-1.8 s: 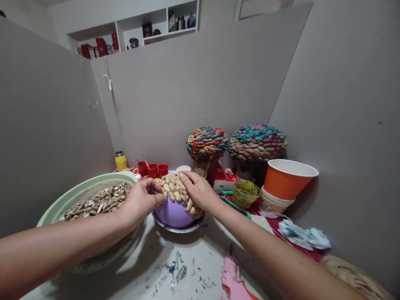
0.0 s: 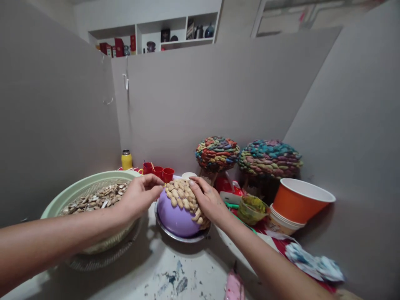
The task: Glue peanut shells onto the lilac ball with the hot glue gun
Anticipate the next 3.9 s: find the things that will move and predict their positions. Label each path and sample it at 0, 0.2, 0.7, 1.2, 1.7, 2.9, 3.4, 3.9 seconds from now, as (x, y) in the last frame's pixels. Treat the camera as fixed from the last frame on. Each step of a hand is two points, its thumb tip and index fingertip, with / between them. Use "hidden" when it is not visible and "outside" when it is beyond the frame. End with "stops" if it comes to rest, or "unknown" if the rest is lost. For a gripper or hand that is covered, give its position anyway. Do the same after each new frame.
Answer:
left hand: (166, 190)/(167, 189) (170, 183)/(170, 177) (176, 190)/(179, 180) (176, 192)/(179, 181) (176, 191)/(178, 181) (162, 185)/(173, 173) outside outside
right hand: (191, 182)/(186, 180) (191, 182)/(187, 181) (174, 206)/(170, 204) (174, 206)/(172, 204) (178, 210)/(177, 195) (237, 297)/outside outside unknown

